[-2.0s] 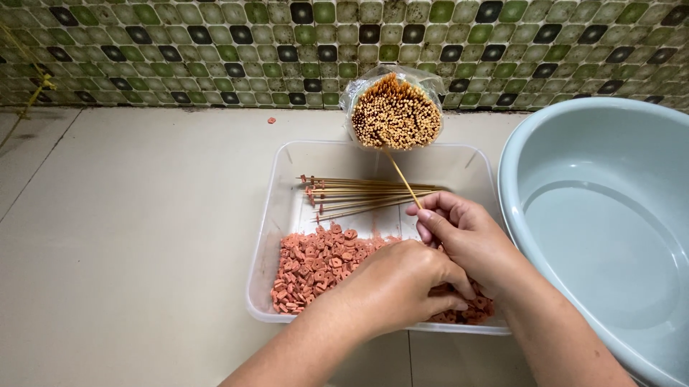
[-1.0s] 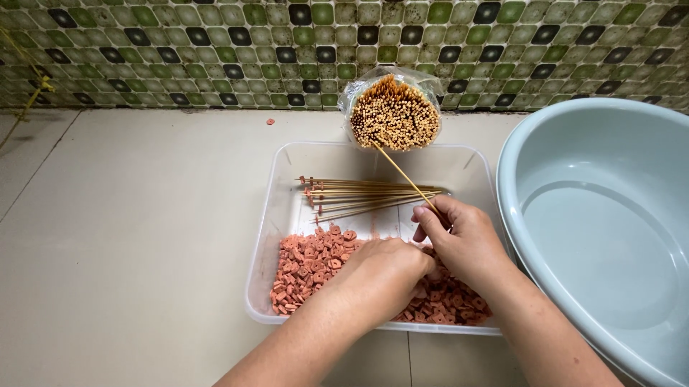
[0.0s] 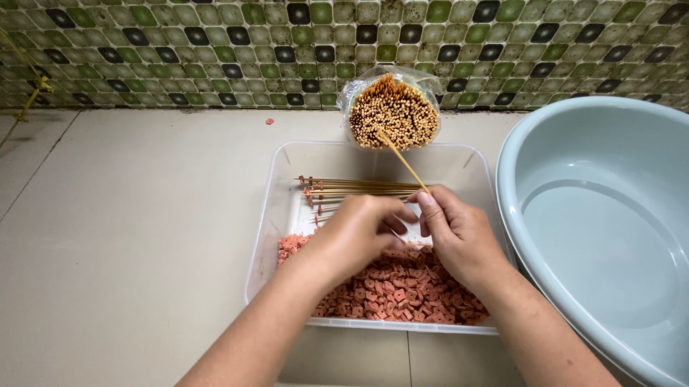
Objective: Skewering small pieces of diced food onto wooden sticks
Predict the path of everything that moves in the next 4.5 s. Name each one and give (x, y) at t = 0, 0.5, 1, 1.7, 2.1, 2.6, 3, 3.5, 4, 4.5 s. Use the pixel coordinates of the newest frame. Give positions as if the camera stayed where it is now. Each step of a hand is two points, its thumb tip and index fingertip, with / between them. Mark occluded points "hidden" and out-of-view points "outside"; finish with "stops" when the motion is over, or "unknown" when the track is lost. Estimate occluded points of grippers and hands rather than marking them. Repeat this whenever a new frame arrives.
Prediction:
wooden skewer: (415, 175) (377, 198) (381, 202) (384, 198) (382, 195) (378, 202) (375, 195) hidden hidden hidden
left hand: (400, 241)/(414, 224) (346, 183)/(344, 170) (339, 181)/(335, 167) (354, 185)/(351, 170) (334, 177)/(331, 167) (344, 195)/(342, 186) (340, 192)/(342, 193) (320, 185)/(331, 189) (326, 184)/(332, 187) (348, 192)/(347, 185)
right hand: (427, 195)/(409, 202) (412, 221)/(396, 206) (416, 228)/(398, 211) (421, 224)/(402, 206) (426, 218)/(414, 206) (426, 219)/(407, 223) (421, 221)/(408, 207) (417, 228)/(406, 207) (415, 226)/(405, 216) (414, 227)/(403, 217)

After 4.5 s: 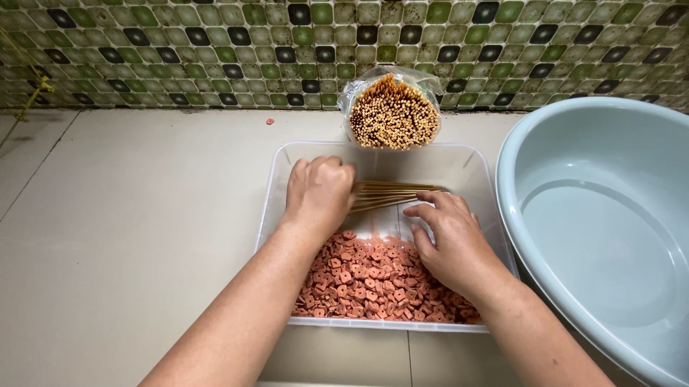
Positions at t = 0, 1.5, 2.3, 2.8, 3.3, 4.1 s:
wooden skewer: hidden hidden (403, 159) (408, 194) (411, 176) (405, 181)
left hand: (349, 192)/(348, 185) (388, 129)/(383, 126) (490, 266)/(498, 258) (437, 303)/(470, 313) (439, 287)/(443, 265) (421, 302)/(431, 290)
right hand: (415, 226)/(404, 217) (416, 229)/(406, 219) (432, 197)/(424, 185) (409, 219)/(396, 218) (428, 203)/(417, 218) (421, 205)/(419, 225)

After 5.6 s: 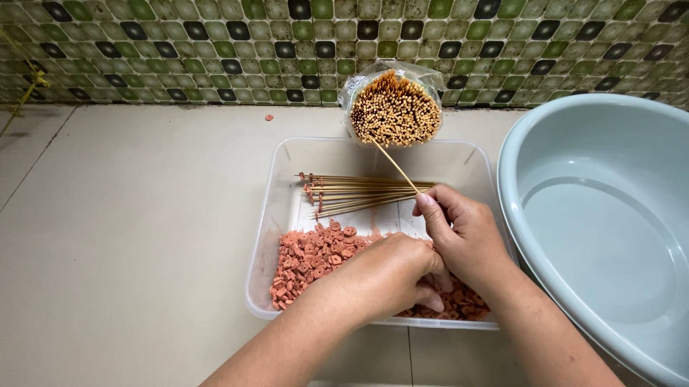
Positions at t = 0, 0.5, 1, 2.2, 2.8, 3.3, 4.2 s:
wooden skewer: (404, 175) (404, 175) (404, 176) (402, 177) (379, 193) (382, 196) (381, 201)
left hand: (433, 311)/(447, 297) (422, 304)/(452, 296) (423, 302)/(452, 298) (413, 240)/(419, 229) (345, 169)/(346, 160) (346, 176)/(350, 163) (362, 184)/(355, 168)
right hand: (421, 200)/(419, 219) (421, 200)/(419, 220) (421, 201)/(417, 219) (420, 197)/(407, 208) (412, 220)/(395, 202) (415, 223)/(397, 206) (410, 220)/(393, 205)

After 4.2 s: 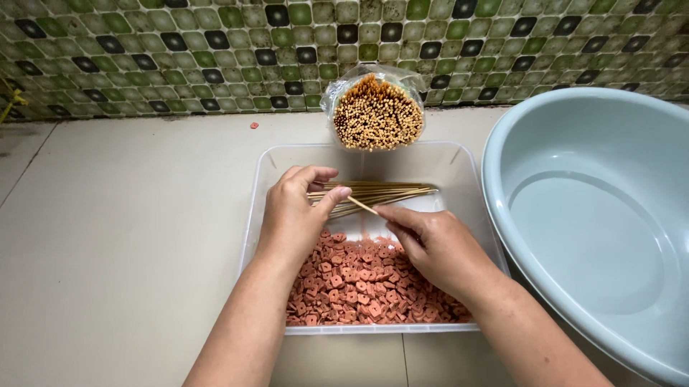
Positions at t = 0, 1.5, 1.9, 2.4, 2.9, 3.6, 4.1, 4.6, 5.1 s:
wooden skewer: (364, 206) (363, 191) hidden hidden hidden hidden hidden hidden hidden
left hand: (345, 190)/(336, 174) (333, 196)/(337, 185) (365, 139)/(356, 134) (368, 132)/(365, 131) (356, 135)/(358, 138) (344, 152)/(357, 138) (363, 152)/(355, 151) (365, 148)/(360, 150) (395, 148)/(421, 122)
right hand: (394, 224)/(376, 209) (407, 214)/(403, 204) (399, 215)/(397, 213) (397, 215)/(394, 214) (397, 217)/(394, 217) (396, 219)/(391, 219) (394, 220)/(390, 219) (394, 221)/(391, 220) (400, 150)/(391, 175)

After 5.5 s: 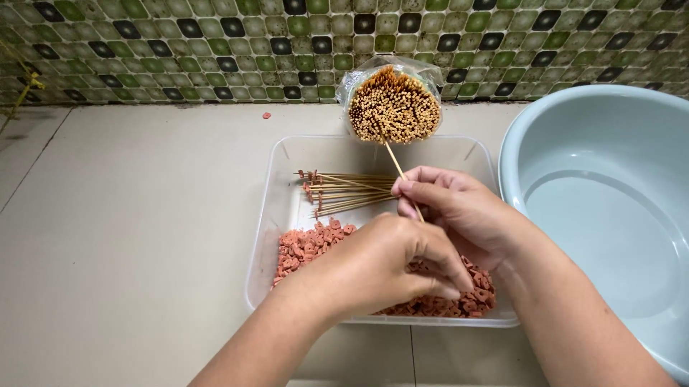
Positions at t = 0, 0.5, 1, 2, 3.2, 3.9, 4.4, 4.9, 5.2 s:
wooden skewer: (405, 181) (396, 163) (367, 194) (375, 193) (374, 190) (379, 192) (379, 191) (375, 197) (384, 201)
left hand: (456, 299)/(469, 293) (419, 298)/(417, 276) (417, 316)/(404, 275) (406, 293)/(415, 284) (332, 166)/(333, 157) (340, 173)/(342, 161) (343, 176)/(348, 168) (358, 182)/(349, 167) (367, 195)/(369, 196)
right hand: (399, 186)/(401, 197) (413, 186)/(399, 195) (404, 214)/(396, 210) (402, 211)/(402, 213) (410, 207)/(394, 199) (412, 210)/(397, 201) (415, 209)/(398, 200) (406, 207)/(389, 199) (408, 210)/(400, 201)

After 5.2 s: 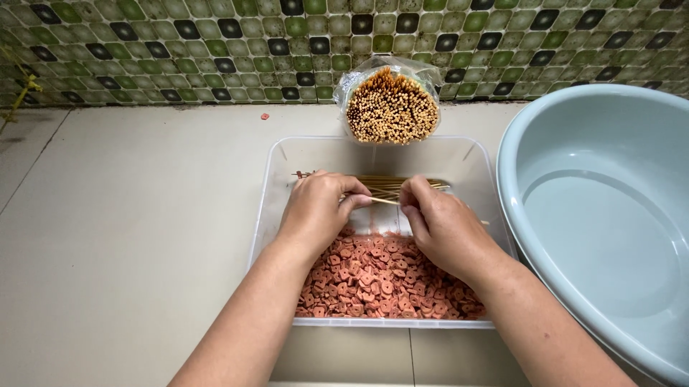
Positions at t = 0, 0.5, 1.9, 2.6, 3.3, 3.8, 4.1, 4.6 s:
wooden skewer: hidden hidden hidden hidden (397, 169) (404, 162) (401, 162) (413, 144)
left hand: (365, 196)/(367, 196) (338, 194)/(342, 190) (390, 140)/(377, 131) (399, 102)/(385, 98) (458, 290)/(464, 279) (427, 276)/(425, 265) (432, 286)/(420, 269) (437, 259)/(427, 252)
right hand: (406, 210)/(398, 202) (414, 225)/(410, 200) (414, 221)/(407, 199) (408, 211)/(398, 198) (403, 180)/(389, 180) (422, 190)/(412, 195) (422, 189)/(413, 193) (438, 169)/(431, 172)

